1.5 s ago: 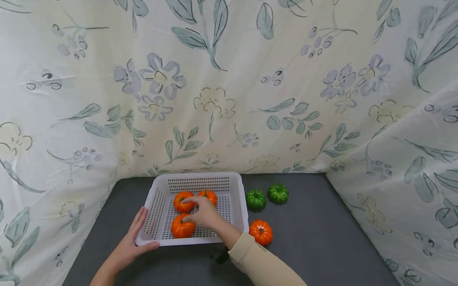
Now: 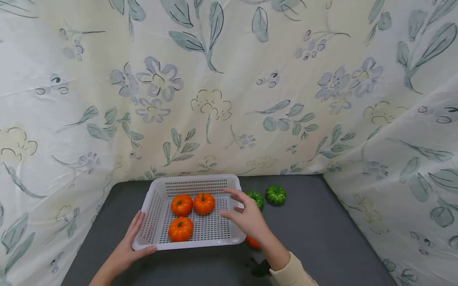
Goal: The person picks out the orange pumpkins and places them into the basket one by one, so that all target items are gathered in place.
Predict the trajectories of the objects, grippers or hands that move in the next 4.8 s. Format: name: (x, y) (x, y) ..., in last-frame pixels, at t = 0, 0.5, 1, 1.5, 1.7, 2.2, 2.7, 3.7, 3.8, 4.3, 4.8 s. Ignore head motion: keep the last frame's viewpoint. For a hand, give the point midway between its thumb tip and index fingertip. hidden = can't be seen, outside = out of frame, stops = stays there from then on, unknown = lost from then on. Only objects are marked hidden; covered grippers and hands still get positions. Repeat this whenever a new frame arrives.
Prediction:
orange pumpkin: (253, 241) (253, 241) (253, 241) (253, 241) (258, 235) (258, 229) (256, 215) (223, 202) (218, 204) (206, 207) (201, 220)
right hand: (223, 200) (241, 207) (255, 219) (256, 230) (254, 237) (256, 235) (255, 220) (220, 211) (216, 213) (203, 215) (198, 227)

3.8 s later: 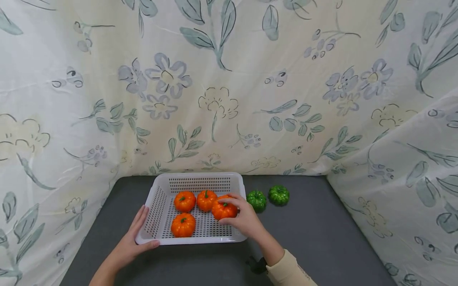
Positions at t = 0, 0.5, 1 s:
orange pumpkin: (224, 208) (211, 210) (205, 221)
right hand: (219, 212) (206, 214) (201, 225)

